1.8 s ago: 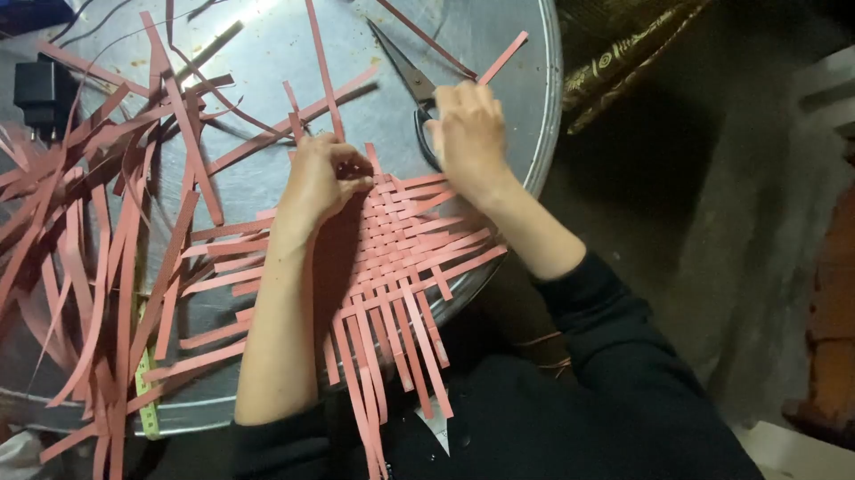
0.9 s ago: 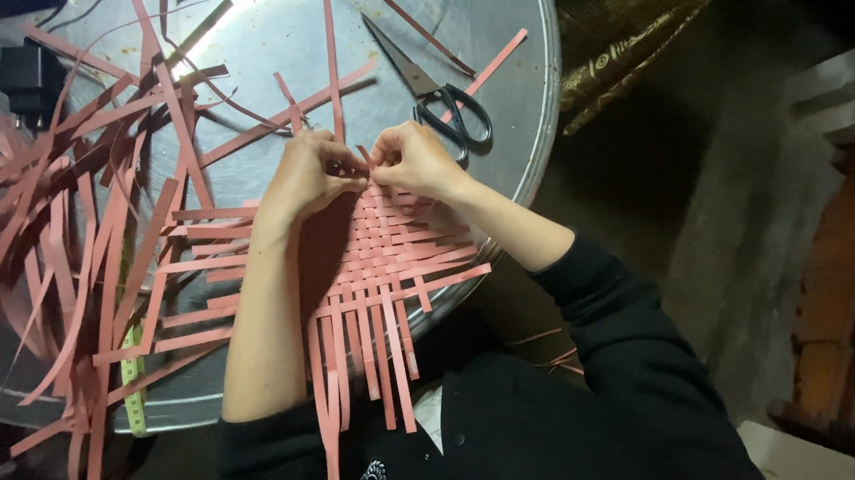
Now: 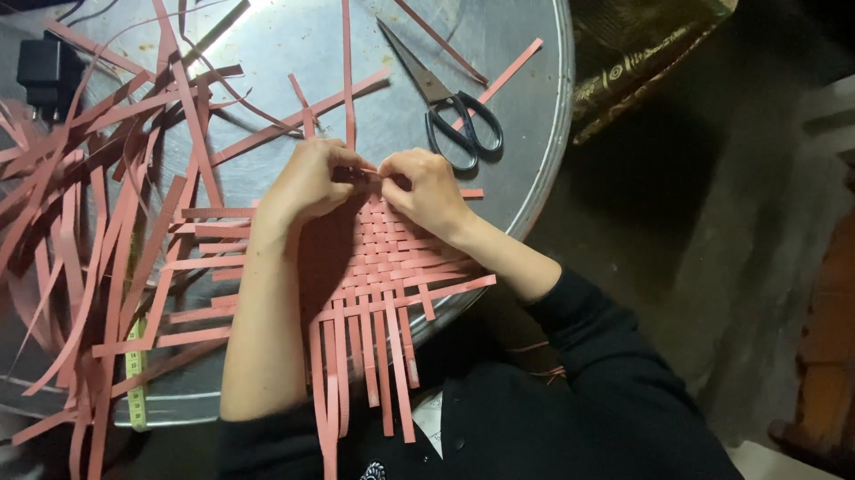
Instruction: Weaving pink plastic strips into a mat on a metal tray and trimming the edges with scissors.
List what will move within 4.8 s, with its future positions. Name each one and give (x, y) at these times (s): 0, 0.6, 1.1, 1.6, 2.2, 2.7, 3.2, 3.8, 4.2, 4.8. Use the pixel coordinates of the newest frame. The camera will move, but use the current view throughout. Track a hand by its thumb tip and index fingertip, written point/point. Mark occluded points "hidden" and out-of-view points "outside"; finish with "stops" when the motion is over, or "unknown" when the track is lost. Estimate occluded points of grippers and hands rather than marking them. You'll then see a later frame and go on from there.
left hand: (365, 192)/(373, 177) (353, 184)/(363, 187) (356, 185)/(368, 178) (364, 191)/(369, 178) (366, 185)/(374, 176) (352, 181)/(369, 181) (363, 176)/(361, 173) (356, 179)/(359, 175) (354, 159)/(358, 167) (364, 200)/(368, 180)
right hand: (386, 181)/(379, 179) (383, 182)/(379, 176) (380, 180)/(376, 169) (378, 187)/(376, 176) (382, 183)/(379, 185) (378, 197)/(383, 195) (385, 201)/(393, 195) (387, 194)/(383, 183) (380, 188)/(382, 187) (382, 186)/(384, 185)

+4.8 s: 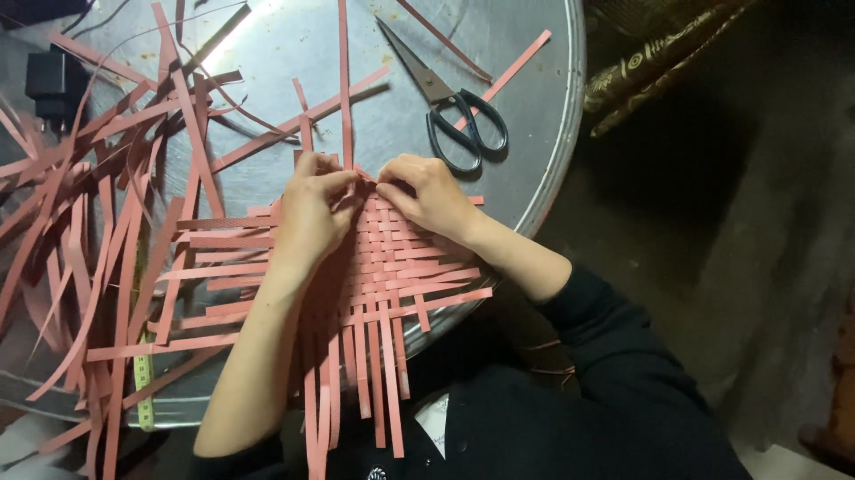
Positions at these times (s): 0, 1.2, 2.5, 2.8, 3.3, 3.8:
left hand: (360, 201)/(363, 181) (358, 197)/(365, 186) (338, 181)/(342, 173) (345, 193)/(339, 187) (349, 177)/(341, 165) (357, 183)/(345, 177)

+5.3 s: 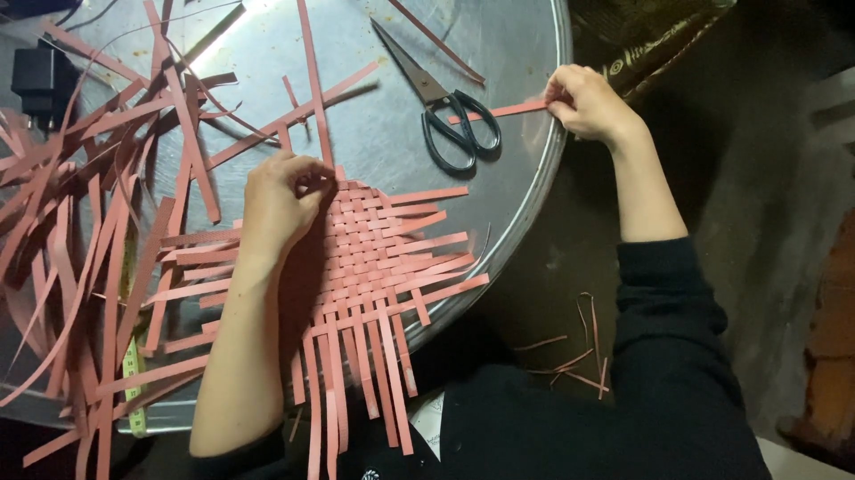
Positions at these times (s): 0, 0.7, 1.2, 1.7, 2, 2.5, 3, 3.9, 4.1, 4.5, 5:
short pink plastic strip: (508, 111) (556, 77) (368, 123) (383, 155) (401, 132) (397, 125) (329, 160) (282, 134) (272, 121) (284, 98) (270, 120)
left hand: (323, 182)/(331, 177) (334, 185)/(335, 179) (333, 195)/(338, 183) (352, 208)/(340, 183) (353, 207)/(339, 184) (354, 206)/(338, 182) (351, 205)/(337, 183) (352, 203)/(331, 193) (357, 201)/(333, 190) (355, 200)/(335, 185) (278, 129)/(273, 100)
right hand: (553, 105)/(552, 104) (546, 77)/(546, 81) (353, 165)/(357, 161) (356, 167)/(348, 167) (351, 181)/(347, 173) (353, 177)/(349, 176) (349, 188)/(358, 177) (357, 185)/(348, 171) (358, 174)/(347, 171) (353, 180)/(348, 177) (359, 194)/(359, 199)

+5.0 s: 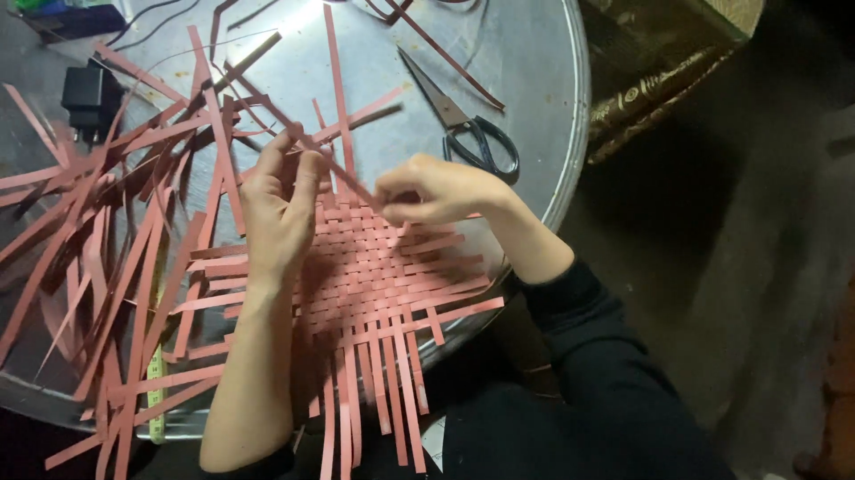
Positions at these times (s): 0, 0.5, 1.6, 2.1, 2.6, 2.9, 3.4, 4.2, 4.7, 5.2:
short pink plastic strip: (307, 143) (391, 160) (407, 129) (390, 112) (378, 113) (370, 112) (366, 126) stops
left hand: (314, 152)/(310, 124) (392, 212)/(402, 228) (436, 252)/(405, 219) (434, 256)/(407, 215) (436, 259)/(405, 221) (434, 258)/(407, 215) (343, 225)/(350, 213) (315, 226)/(309, 199) (316, 223)/(317, 177) (313, 216)/(317, 191)
right hand: (384, 214)/(384, 219) (379, 137)/(368, 127) (369, 191)/(371, 182) (367, 183)/(384, 193) (371, 194)/(383, 190) (369, 190)/(385, 189) (363, 202)/(357, 186) (364, 212)/(341, 192) (341, 206)/(321, 182) (341, 205)/(315, 188)

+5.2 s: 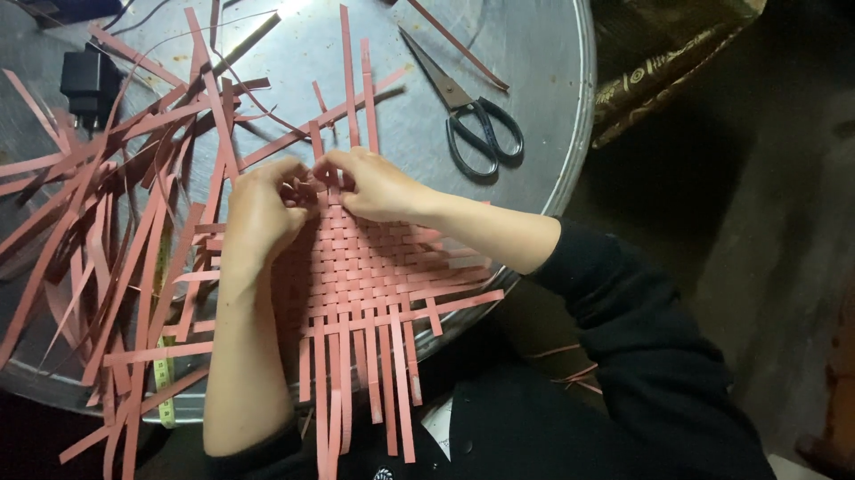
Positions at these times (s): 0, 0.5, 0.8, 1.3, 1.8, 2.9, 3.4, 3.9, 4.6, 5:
left hand: (314, 208)/(318, 182) (308, 211)/(314, 184) (305, 205)/(317, 193) (314, 208)/(322, 187) (319, 209)/(320, 186) (318, 198)/(316, 185) (309, 191)/(303, 172) (315, 195)/(314, 193) (313, 201)/(313, 203) (310, 193)/(307, 199)
right hand: (342, 197)/(316, 179) (331, 183)/(324, 185) (336, 187)/(322, 183) (341, 204)/(324, 204) (338, 206)/(325, 189) (331, 197)/(331, 195) (326, 199)/(324, 172) (337, 189)/(327, 168) (341, 207)/(328, 181) (340, 207)/(328, 197)

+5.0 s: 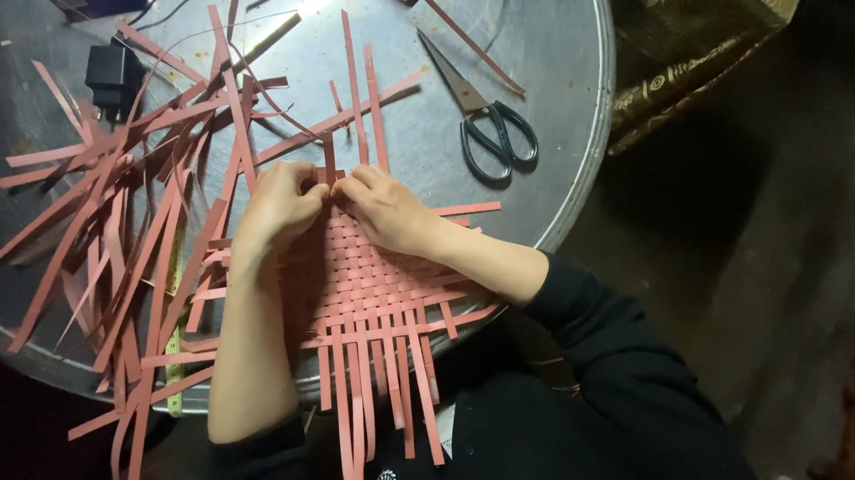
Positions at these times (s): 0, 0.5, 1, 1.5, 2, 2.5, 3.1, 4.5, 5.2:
woven pink strip mat: (359, 264) (360, 263) (350, 271) (339, 280) (344, 274) (347, 273) (349, 269) stops
left hand: (321, 190)/(317, 196) (332, 186)/(337, 186) (326, 199)/(319, 180) (325, 205)/(314, 183) (327, 203)/(335, 186) (323, 207)/(336, 191) (327, 207)/(333, 198) (320, 195)/(319, 204) (330, 198)/(279, 175)
right hand: (350, 206)/(338, 195) (345, 209)/(332, 175) (336, 209)/(325, 194) (332, 215)/(317, 212) (357, 209)/(327, 208) (342, 192)/(325, 188) (340, 190)/(344, 193) (341, 202)/(337, 190) (339, 205)/(341, 201)

